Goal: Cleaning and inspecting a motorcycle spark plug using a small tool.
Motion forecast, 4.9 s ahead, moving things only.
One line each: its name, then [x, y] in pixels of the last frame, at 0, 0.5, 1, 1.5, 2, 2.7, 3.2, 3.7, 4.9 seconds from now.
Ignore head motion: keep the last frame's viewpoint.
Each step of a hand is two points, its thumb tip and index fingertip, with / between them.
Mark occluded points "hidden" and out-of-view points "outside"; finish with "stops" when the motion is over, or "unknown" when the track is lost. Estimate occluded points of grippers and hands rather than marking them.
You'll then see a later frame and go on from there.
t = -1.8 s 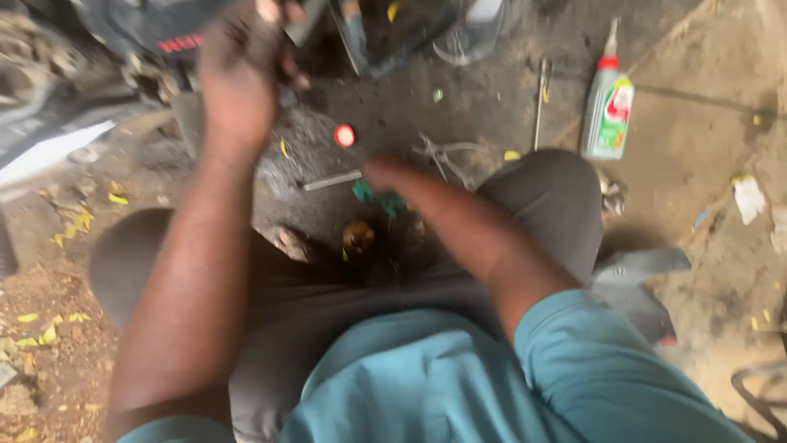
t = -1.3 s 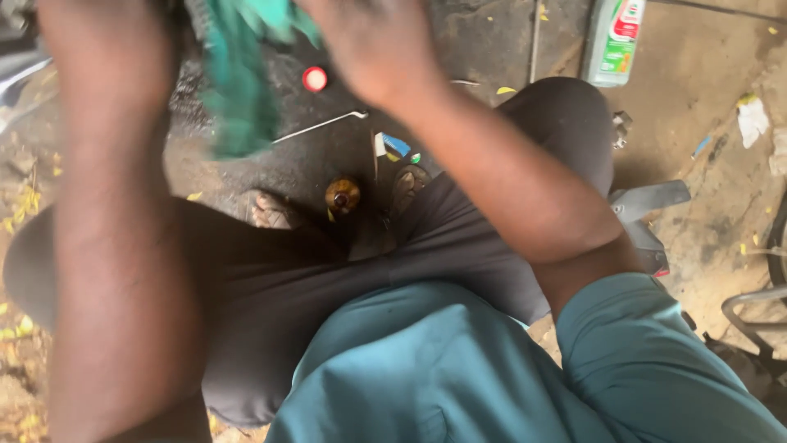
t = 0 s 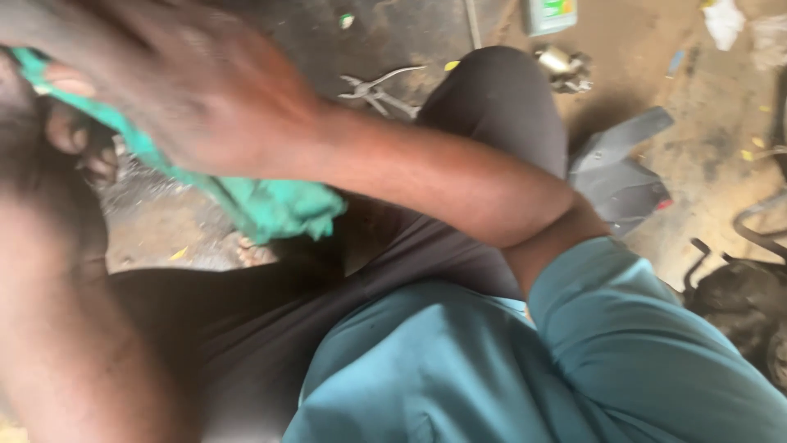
green cloth rag: [209, 182] [125, 109] [155, 150] [181, 187] [128, 126] [573, 195] [547, 191] [547, 191] hidden
left hand: [35, 75]/[97, 115] [25, 67]/[53, 91] [68, 72]/[93, 85] [76, 91]/[77, 107] [73, 101]/[79, 119] [4, 147]/[23, 148] [185, 116]/[203, 142] [228, 156]/[241, 175] [223, 182]/[258, 186]
right hand: [72, 61]/[35, 10] [113, 73]/[71, 28] unknown

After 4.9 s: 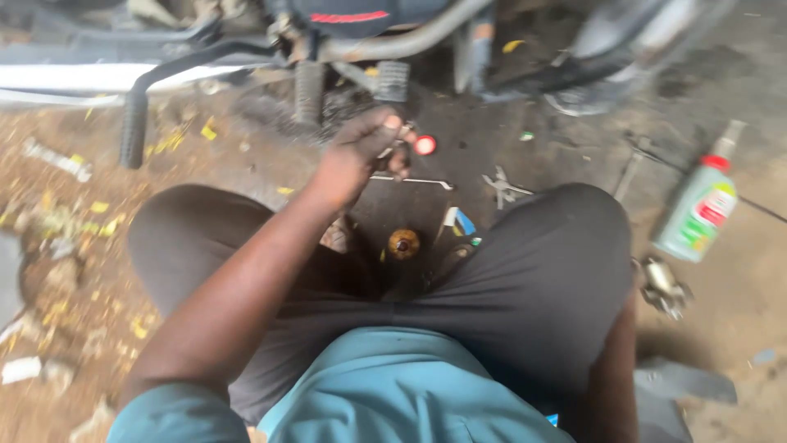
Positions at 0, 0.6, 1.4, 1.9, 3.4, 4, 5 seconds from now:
spark plug: [396, 139] [417, 152] [403, 92] [408, 88] [416, 101] [418, 106] [420, 108]
metal screwdriver bit: hidden hidden [460, 70] [461, 72] [476, 72] [482, 72] [488, 67]
left hand: [401, 123]/[414, 143] [413, 130]/[433, 154] [390, 74]/[410, 107] [398, 71]/[423, 98] [405, 91]/[429, 108] [410, 101]/[429, 113] [413, 102]/[430, 117]
right hand: [633, 266]/[630, 269] [755, 245]/[740, 233] [432, 81]/[432, 68] [432, 80]/[439, 76] [442, 81]/[446, 76] [445, 80]/[453, 83] [449, 73]/[459, 83]

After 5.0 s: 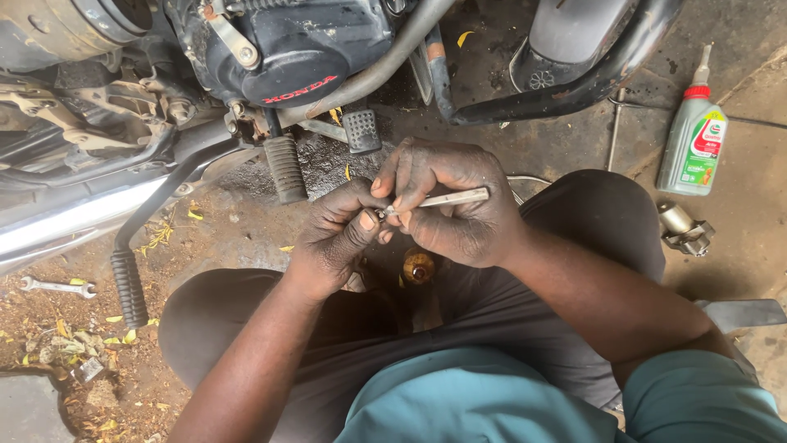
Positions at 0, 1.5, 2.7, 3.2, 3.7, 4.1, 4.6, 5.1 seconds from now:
left hand: [372, 217]/[392, 216] [376, 219]/[391, 214] [386, 223]/[392, 217] [386, 227]/[390, 218] stops

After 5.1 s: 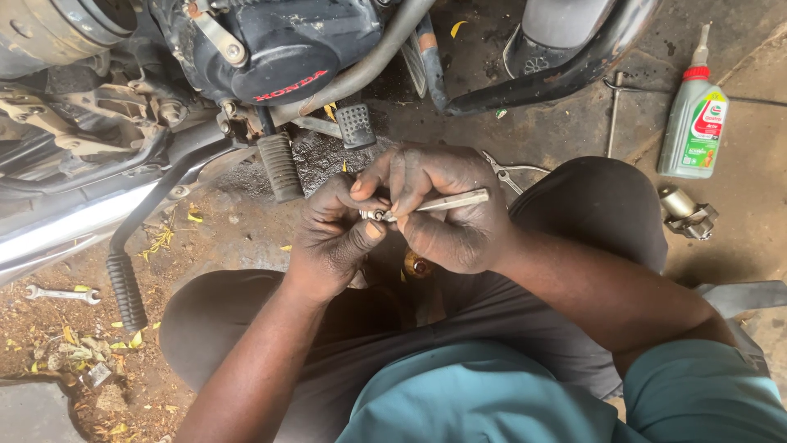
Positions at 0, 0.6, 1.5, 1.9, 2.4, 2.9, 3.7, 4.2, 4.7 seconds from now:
spark plug: [373, 215] [374, 218] [374, 213] [373, 212] [376, 210] [373, 207] [373, 209] [376, 209] [379, 190]
left hand: [381, 228]/[377, 215] [381, 231]/[377, 216] [383, 227]/[370, 211] [383, 224]/[370, 209] [384, 223]/[373, 209] [380, 219]/[371, 205] [379, 220]/[373, 206] [384, 221]/[376, 205] [381, 203]/[382, 191]
right hand: [397, 225]/[412, 218] [404, 217]/[418, 217] [401, 224]/[413, 219] [400, 215]/[410, 215] [406, 210]/[415, 209] [399, 213]/[410, 214] [396, 220]/[409, 216] [398, 223]/[414, 217] [405, 193]/[411, 194]

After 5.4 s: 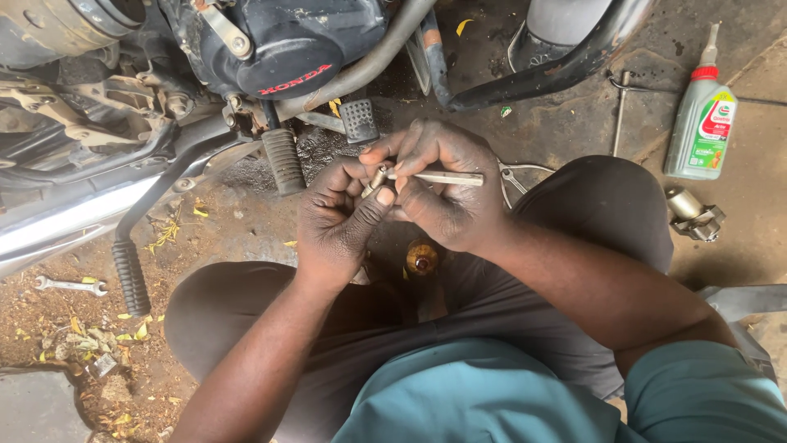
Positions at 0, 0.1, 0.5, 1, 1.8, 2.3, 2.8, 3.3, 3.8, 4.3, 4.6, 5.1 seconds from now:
spark plug: [375, 181] [381, 185] [376, 182] [375, 186] [380, 189] [384, 187] [383, 201] [377, 212] [378, 211] [382, 210] [383, 197] [386, 191]
left hand: [387, 192]/[388, 178] [389, 193]/[390, 178] [389, 193]/[386, 183] [389, 197]/[385, 187] [385, 198]/[390, 184] [378, 194]/[394, 181] [366, 190]/[391, 198] [359, 190]/[389, 215] [366, 194]/[392, 218] [368, 194]/[394, 217] [370, 184]/[390, 197] [379, 193]/[386, 196]
right hand: [399, 175]/[411, 174] [405, 167]/[416, 169] [399, 188]/[412, 182] [403, 183]/[412, 180] [406, 188]/[415, 185] [404, 187]/[415, 189] [408, 196]/[417, 190] [405, 209]/[414, 203] [398, 209]/[410, 202] [405, 210]/[417, 202] [410, 196]/[414, 187] [409, 191]/[416, 188]

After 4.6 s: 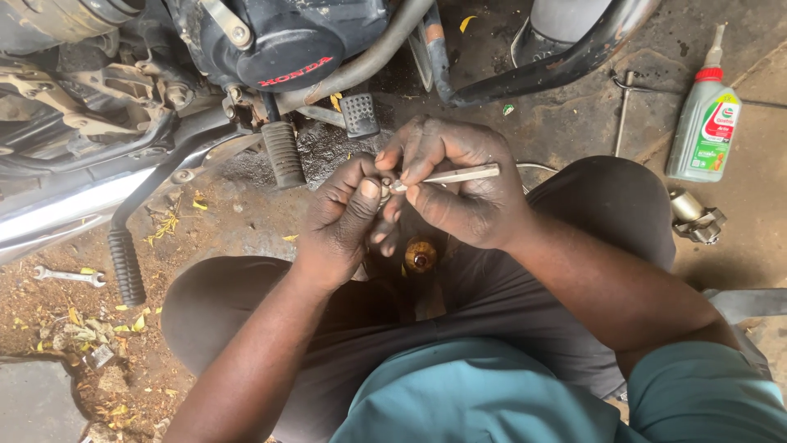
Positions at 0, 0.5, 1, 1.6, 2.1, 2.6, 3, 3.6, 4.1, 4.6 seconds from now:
left hand: [370, 181]/[390, 194] [379, 189]/[386, 192] [385, 196]/[391, 189] [385, 197]/[385, 186] [389, 193]/[390, 177] [390, 196]/[384, 182] [391, 197]/[386, 181] [383, 194]/[385, 180] [380, 194]/[384, 184] [376, 191]/[383, 184]
right hand: [411, 193]/[416, 184] [410, 188]/[417, 184] [411, 197]/[416, 190] [407, 195]/[416, 190] [403, 182]/[415, 176] [395, 193]/[410, 183] [401, 181]/[412, 179] [409, 183]/[417, 184] [414, 180]/[423, 180] [405, 186]/[412, 181]

